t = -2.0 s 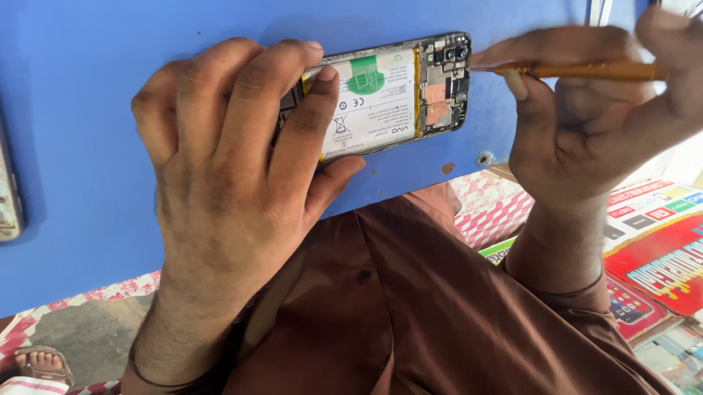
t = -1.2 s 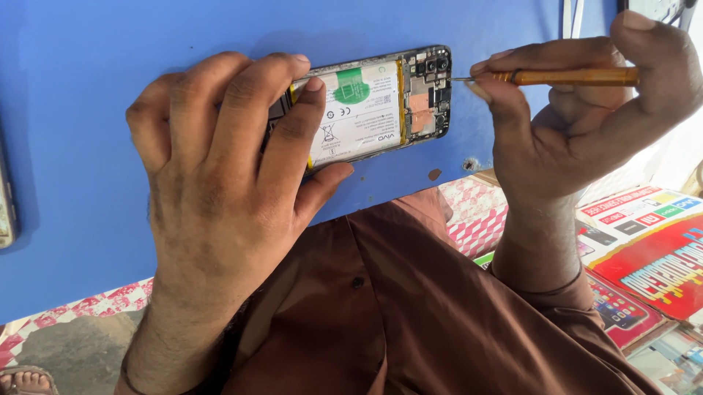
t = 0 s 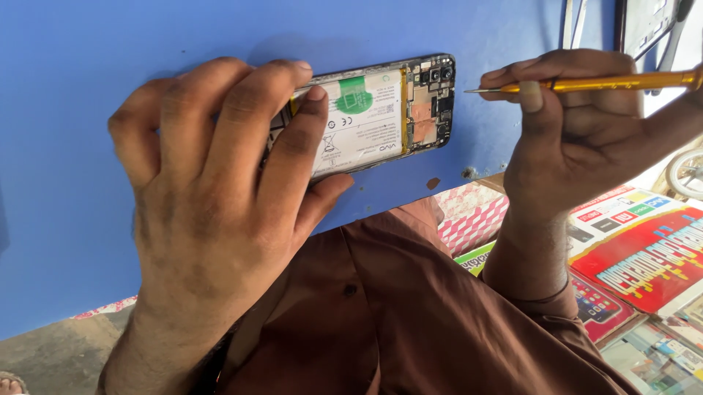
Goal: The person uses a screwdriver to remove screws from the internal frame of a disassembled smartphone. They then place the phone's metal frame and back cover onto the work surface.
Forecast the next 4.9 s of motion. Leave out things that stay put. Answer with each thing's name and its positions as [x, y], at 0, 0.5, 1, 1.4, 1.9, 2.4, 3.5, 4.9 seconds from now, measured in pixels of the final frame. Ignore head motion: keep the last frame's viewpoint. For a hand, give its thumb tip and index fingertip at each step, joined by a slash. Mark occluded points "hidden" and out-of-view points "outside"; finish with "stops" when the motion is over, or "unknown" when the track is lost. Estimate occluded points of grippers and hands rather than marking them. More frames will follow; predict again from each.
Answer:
gold precision screwdriver: [593, 83] [581, 93] [581, 89] [572, 94] [575, 77] [578, 74] [584, 70] [600, 70]
opened smartphone with exposed white battery: [356, 118] [359, 109] [363, 106] [367, 105] [368, 105] [367, 103] [363, 109] [393, 123]
left hand: [330, 182]/[300, 122] [323, 181]/[295, 128] [320, 182]/[296, 127] [318, 181]/[297, 125] [318, 179]/[298, 126] [320, 179]/[299, 124] [327, 191]/[302, 121] [467, 95]/[467, 100]
right hand: [540, 75]/outside [530, 72]/outside [525, 73]/[615, 54] [517, 78]/[548, 58] [532, 65]/[578, 55] [535, 58]/[615, 42] [518, 74]/[539, 64] [579, 54]/[668, 28]

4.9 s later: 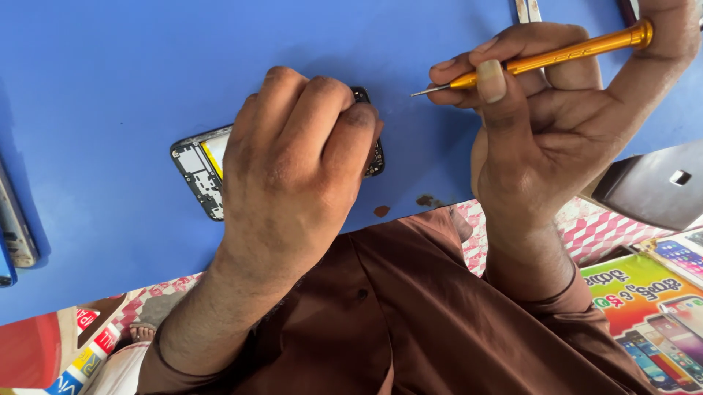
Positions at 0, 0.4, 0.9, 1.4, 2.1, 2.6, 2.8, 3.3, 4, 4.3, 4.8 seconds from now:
gold precision screwdriver: [544, 59] [543, 45] [517, 50] [548, 51] [391, 62] [578, 45] [568, 34] [560, 45] [553, 49] [536, 49] [537, 48]
opened smartphone with exposed white battery: [280, 151] [273, 141] [270, 146] [270, 154] [276, 168] [309, 122] [299, 120] [291, 130] [291, 134] [278, 144] [292, 130]
left hand: [370, 111]/[358, 120] [341, 107]/[350, 111] [318, 101]/[335, 108] [358, 115]/[347, 113] [296, 142]/[277, 174] [371, 86]/[379, 79] [368, 87]/[374, 88] [358, 90]/[366, 83] [332, 95]/[339, 96] [330, 103]/[347, 106] [346, 103]/[357, 94]
right hand: [489, 50]/outside [496, 34]/outside [484, 55]/[473, 53] [493, 50]/[553, 18] [362, 86]/outside [542, 29]/outside [533, 22]/[525, 34] [522, 30]/outside [518, 33]/[500, 53] [500, 55]/[480, 75] [508, 63]/[487, 82]

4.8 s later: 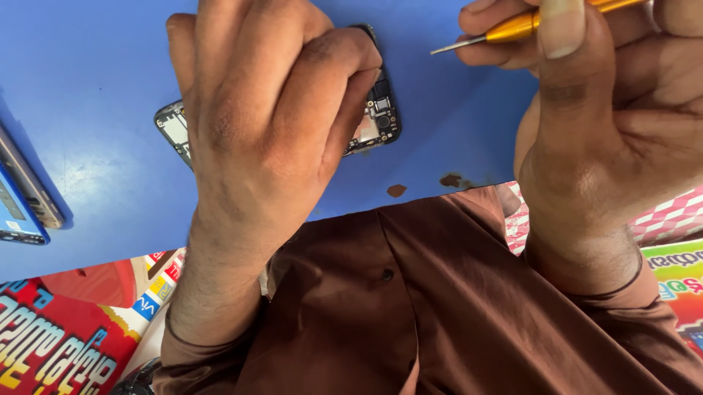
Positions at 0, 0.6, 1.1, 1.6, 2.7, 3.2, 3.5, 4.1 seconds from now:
gold precision screwdriver: [588, 10] [574, 6] [509, 24] [588, 57] [474, 61] stops
opened smartphone with exposed white battery: [280, 108] [293, 105] [292, 112] [298, 107] [287, 109] stops
left hand: [344, 77]/[351, 68] [330, 78]/[347, 57] [353, 87]/[356, 66] [304, 161]/[230, 79] [259, 178]/[206, 95] [257, 173]/[205, 86] [259, 174]/[208, 87] [261, 179]/[213, 93]
right hand: [545, 29]/[520, 54] [541, 42]/[518, 64] [543, 47]/[519, 70] [531, 53]/[509, 74] [457, 61]/[477, 46] [458, 63]/[481, 42] [460, 63]/[483, 41] [465, 64]/[491, 32]

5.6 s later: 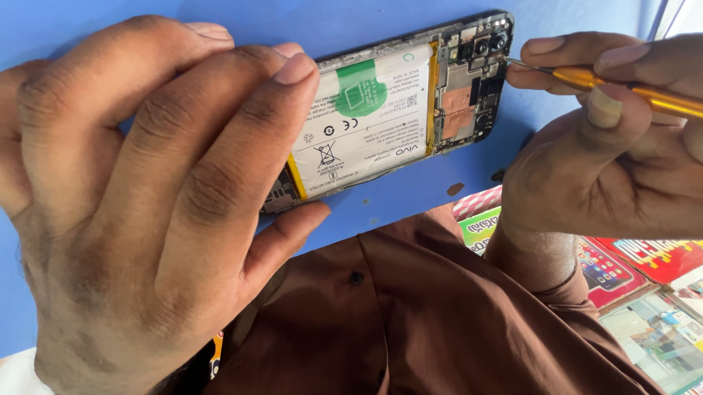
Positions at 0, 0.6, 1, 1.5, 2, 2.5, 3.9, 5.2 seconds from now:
gold precision screwdriver: [621, 90] [624, 86] [631, 81] [640, 79] [666, 92] [679, 49] [688, 59] [682, 80]
left hand: [305, 204]/[281, 82] [292, 204]/[266, 95] [292, 206]/[267, 104] [290, 207]/[271, 113] [291, 222]/[278, 123] [305, 224]/[286, 104] [321, 211]/[296, 85] [332, 213]/[307, 83]
right hand: [629, 97]/[574, 70] [637, 88]/[579, 63] [613, 75]/[574, 57] [583, 59]/[586, 44] [572, 56]/[610, 43] [596, 46]/[603, 49] [565, 40]/[660, 33] [568, 62]/outside

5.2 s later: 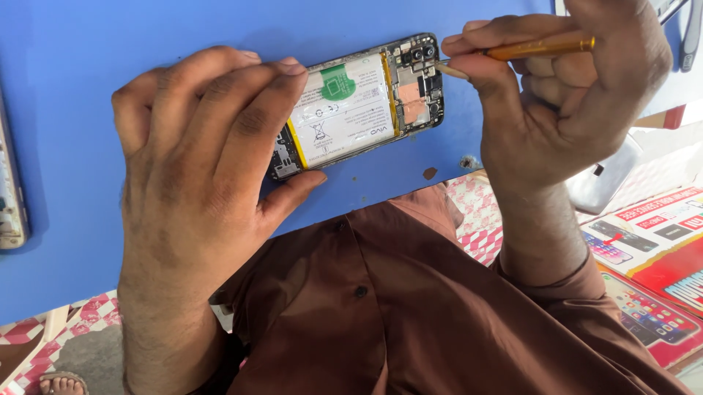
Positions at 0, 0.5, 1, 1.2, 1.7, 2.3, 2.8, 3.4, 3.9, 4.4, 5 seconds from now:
gold precision screwdriver: [525, 50] [512, 44] [505, 56] [472, 52] [472, 54] [469, 51] [471, 47] [484, 47] [471, 52] [481, 44] [471, 57]
right hand: [465, 56]/outside [460, 43]/outside [470, 76]/[538, 45] [492, 73]/[510, 41] [524, 54]/[526, 42] [516, 62]/[503, 44] [521, 59]/[503, 26] [492, 82]/[532, 45] [518, 59]/[513, 45] [500, 81]/[501, 23] [510, 67]/[509, 56]

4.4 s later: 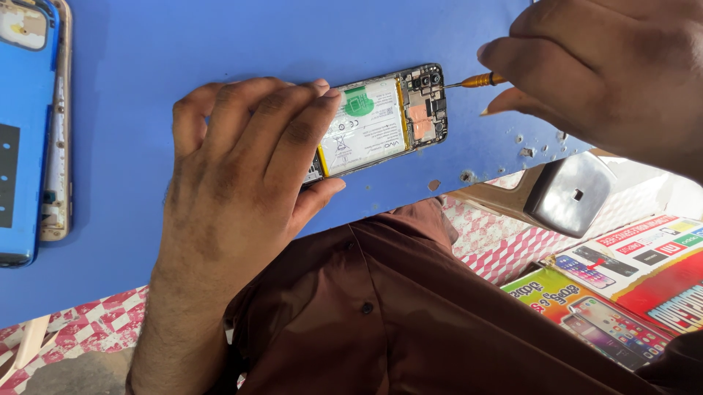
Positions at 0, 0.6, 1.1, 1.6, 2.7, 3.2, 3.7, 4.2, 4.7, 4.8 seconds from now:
gold precision screwdriver: [487, 79] [478, 89] [481, 89] [473, 91] [477, 89] [479, 91] [635, 76] [575, 100] [583, 79] [580, 80]
opened smartphone with exposed white battery: [366, 125] [367, 126] [365, 127] [365, 128] [366, 127] [366, 128] [373, 140] [390, 138] [391, 129] [391, 130]
left hand: [343, 191]/[326, 94] [344, 191]/[327, 97] [344, 193]/[328, 100] [342, 194]/[325, 101] [343, 194]/[328, 99] [345, 197]/[329, 101] [349, 211]/[330, 115] [334, 208]/[327, 135] [329, 195]/[324, 128] [333, 193]/[328, 132]
right hand: [503, 110]/[505, 63] [511, 98]/[511, 90] [491, 105]/[514, 82] [496, 104]/[499, 87] [513, 104]/[499, 84] [505, 112]/[501, 85] [668, 111]/[654, 76] [600, 102]/[593, 101] [591, 108]/[585, 107] [590, 108]/[584, 105]

